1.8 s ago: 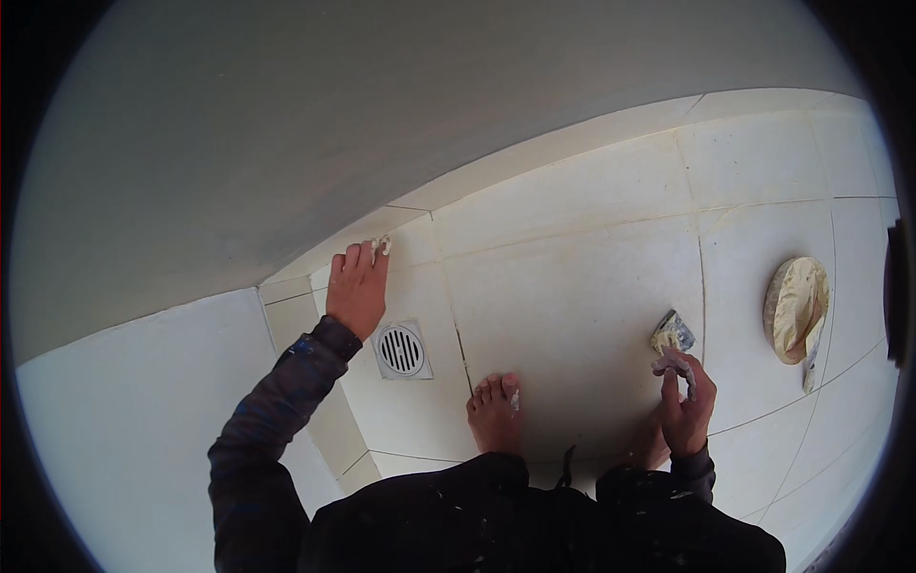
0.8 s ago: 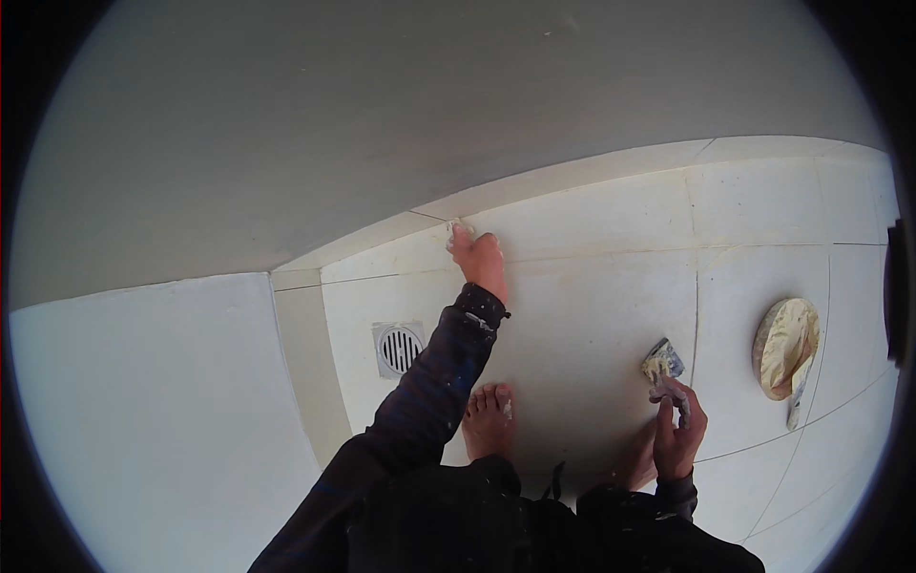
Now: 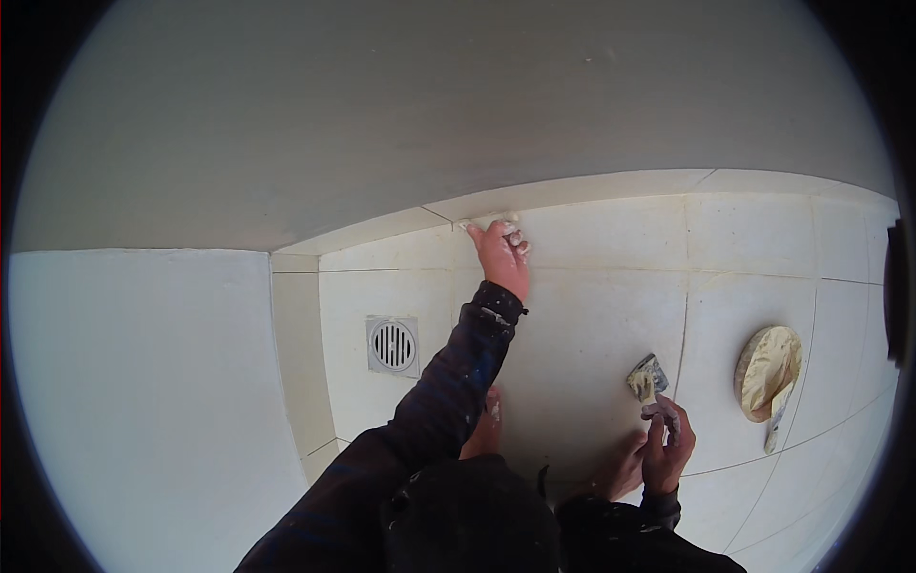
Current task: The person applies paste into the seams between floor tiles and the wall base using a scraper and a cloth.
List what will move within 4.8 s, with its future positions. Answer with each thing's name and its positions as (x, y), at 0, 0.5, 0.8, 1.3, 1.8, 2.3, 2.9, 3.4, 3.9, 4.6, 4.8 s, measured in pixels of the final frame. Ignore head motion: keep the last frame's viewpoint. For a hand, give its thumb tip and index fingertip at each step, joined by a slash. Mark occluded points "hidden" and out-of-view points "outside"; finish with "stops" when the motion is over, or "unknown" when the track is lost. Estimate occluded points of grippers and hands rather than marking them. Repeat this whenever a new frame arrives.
putty knife with green-grey handle: (776, 418) (776, 418) (776, 418) (776, 418) (776, 418) (776, 418) (776, 418) (772, 414) (757, 386) (692, 252) (692, 250)
left hand: (504, 222)/(491, 212) (517, 243)/(481, 234) (506, 240)/(471, 227) (520, 230)/(480, 223) (618, 245)/(590, 219) (549, 230)/(503, 223) (657, 299)/(658, 289) (669, 369)/(681, 352) (657, 275)/(660, 250) (575, 295)/(567, 289) (582, 298)/(575, 293)
right hand: (662, 417)/(659, 399) (674, 421)/(675, 401) (666, 421)/(665, 401) (670, 424)/(671, 404) (674, 426)/(675, 406) (691, 427)/(692, 408) (734, 432)/(743, 417) (764, 432)/(779, 417) (756, 400)/(745, 398) (696, 258)/(683, 262) (696, 255)/(683, 260)

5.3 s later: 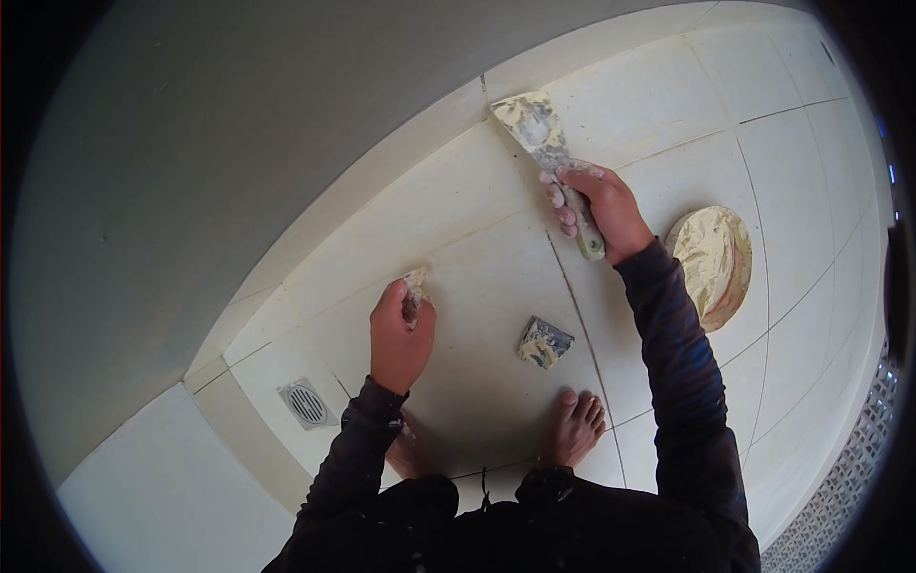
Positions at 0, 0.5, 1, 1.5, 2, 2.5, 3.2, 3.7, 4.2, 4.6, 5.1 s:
putty knife with green-grey handle: (552, 166) (567, 263) (591, 288) (614, 296) (622, 310) (605, 311) (581, 313) (561, 298) (581, 318) (569, 318) (480, 347)
left hand: (426, 301)/(418, 296) (465, 299)/(458, 278) (460, 155)/(485, 124) (433, 167)/(447, 146) (454, 169)/(466, 127) (340, 246)/(354, 208) (420, 182)/(444, 145) (327, 287)/(338, 251) (370, 236)/(385, 189) (276, 335)/(274, 302) (315, 308)/(316, 302)
right hand: (559, 177)/(543, 188) (577, 280)/(561, 291) (598, 303)/(583, 311) (617, 312)/(608, 326) (624, 325)/(612, 338) (610, 323)/(594, 328) (586, 326)/(570, 334) (569, 311)/(558, 327) (585, 332)/(569, 336) (573, 331)/(558, 337) (489, 357)/(481, 365)

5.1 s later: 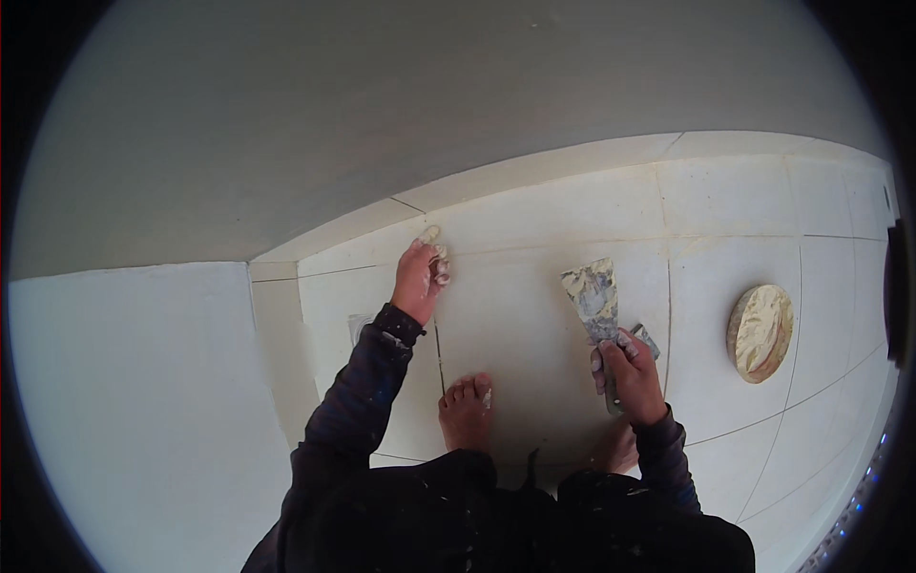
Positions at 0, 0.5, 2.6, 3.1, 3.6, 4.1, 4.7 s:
left hand: (436, 250)/(439, 245) (415, 234)/(417, 240) (544, 321)/(555, 275) (539, 312)/(571, 276) (497, 286)/(535, 270) (424, 231)/(433, 222) (421, 221)/(422, 227)
right hand: (605, 342)/(594, 348) (596, 347)/(584, 350) (607, 365)/(602, 359) (605, 358)/(611, 323) (608, 350)/(610, 323) (607, 354)/(604, 364) (616, 357)/(612, 356)

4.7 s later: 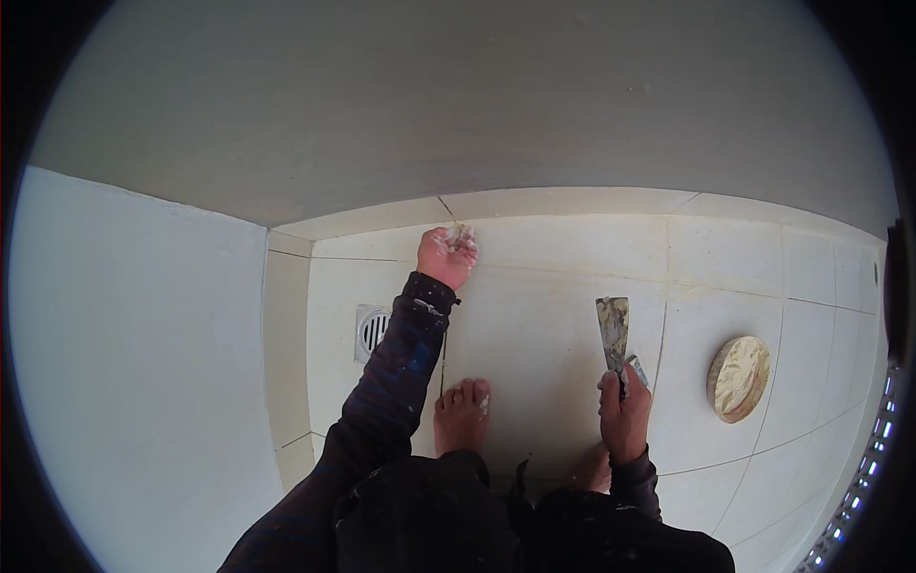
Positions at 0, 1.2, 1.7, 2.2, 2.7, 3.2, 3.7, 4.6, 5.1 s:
putty knife with green-grey handle: (615, 357) (617, 359) (616, 361) (626, 367) (730, 418) (720, 408) (700, 403) (546, 316) (472, 256)
left hand: (447, 230)/(447, 236) (448, 225)/(449, 219) (450, 244)/(447, 233) (443, 246)/(448, 229) (603, 374)/(612, 367) (606, 373)/(614, 367) (643, 363)/(653, 360) (458, 306)/(479, 307) (420, 297)/(439, 293)
right hand: (611, 377)/(606, 377) (613, 380)/(609, 383) (611, 380)/(608, 383) (622, 381)/(614, 385) (728, 430)/(730, 432) (719, 421)/(716, 422) (698, 417)/(690, 423) (539, 334)/(535, 324) (470, 257)/(467, 258)

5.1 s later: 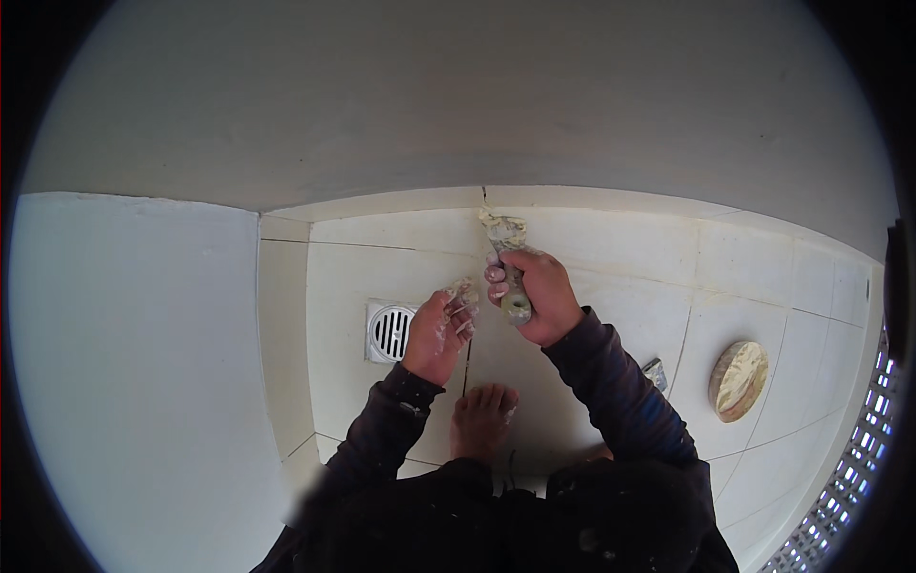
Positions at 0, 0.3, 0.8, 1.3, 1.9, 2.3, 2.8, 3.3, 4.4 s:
putty knife with green-grey handle: (508, 254) (510, 245) (519, 224) (538, 213) (522, 255) (502, 258) (523, 227) (551, 295) (540, 327)
right hand: (506, 254)/(502, 255) (509, 241)/(505, 241) (529, 215)/(516, 218) (560, 196)/(540, 203) (525, 252)/(511, 254) (499, 257)/(490, 254) (535, 212)/(518, 214) (554, 307)/(539, 302) (562, 347)/(545, 312)

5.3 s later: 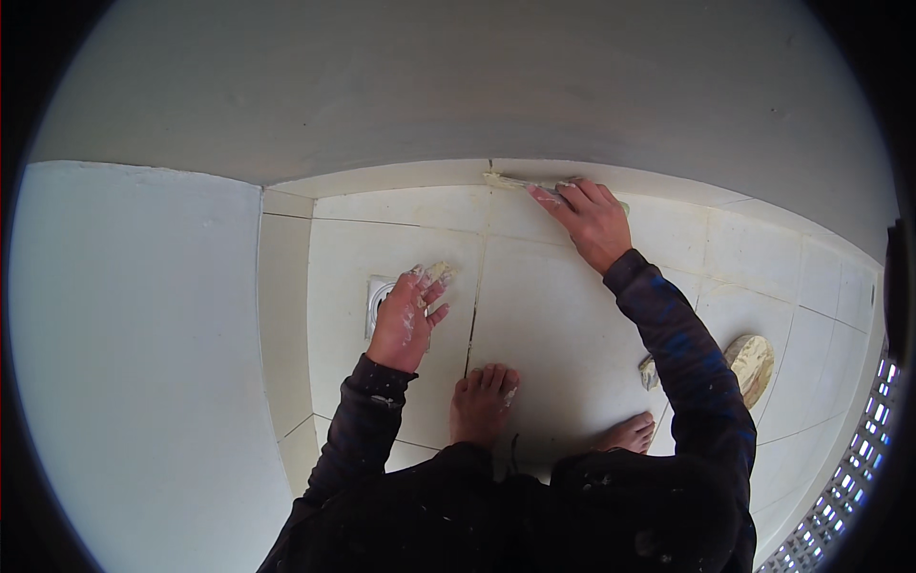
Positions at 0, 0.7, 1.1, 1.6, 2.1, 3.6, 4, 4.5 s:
putty knife with green-grey handle: (541, 188) (531, 207) (548, 207) (546, 197) (549, 195) (550, 200) (523, 190) (527, 195)
left hand: (410, 272)/(422, 272) (405, 281)/(419, 280) (412, 280)/(427, 277) (411, 283)/(426, 281) (408, 290)/(422, 287) (420, 292)/(434, 291) stops
right hand: (567, 210)/(535, 186) (565, 230)/(537, 206) (567, 238)/(548, 208) (571, 222)/(545, 195) (577, 219)/(552, 193) (571, 228)/(552, 199) (556, 219)/(529, 193) (557, 220)/(532, 196)

